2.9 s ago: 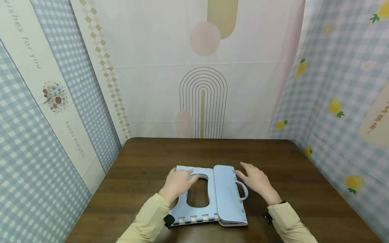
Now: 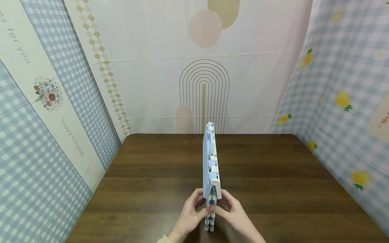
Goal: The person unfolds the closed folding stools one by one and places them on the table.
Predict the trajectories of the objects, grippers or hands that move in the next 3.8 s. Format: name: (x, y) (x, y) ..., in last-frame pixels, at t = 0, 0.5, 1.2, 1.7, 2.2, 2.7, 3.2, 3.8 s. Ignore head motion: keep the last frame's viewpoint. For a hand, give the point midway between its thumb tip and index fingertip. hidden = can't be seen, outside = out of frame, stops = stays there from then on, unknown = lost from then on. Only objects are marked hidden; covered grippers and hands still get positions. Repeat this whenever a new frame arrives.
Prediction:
light blue and white folding stool: (211, 174) (211, 172) (213, 172) (212, 173) (213, 174) (217, 167) stops
left hand: (214, 199) (210, 196) (202, 193) (199, 192) (203, 145) (212, 142) (214, 142) unknown
right hand: (213, 196) (218, 193) (227, 191) (229, 190) (220, 147) (220, 141) (223, 141) (224, 146)

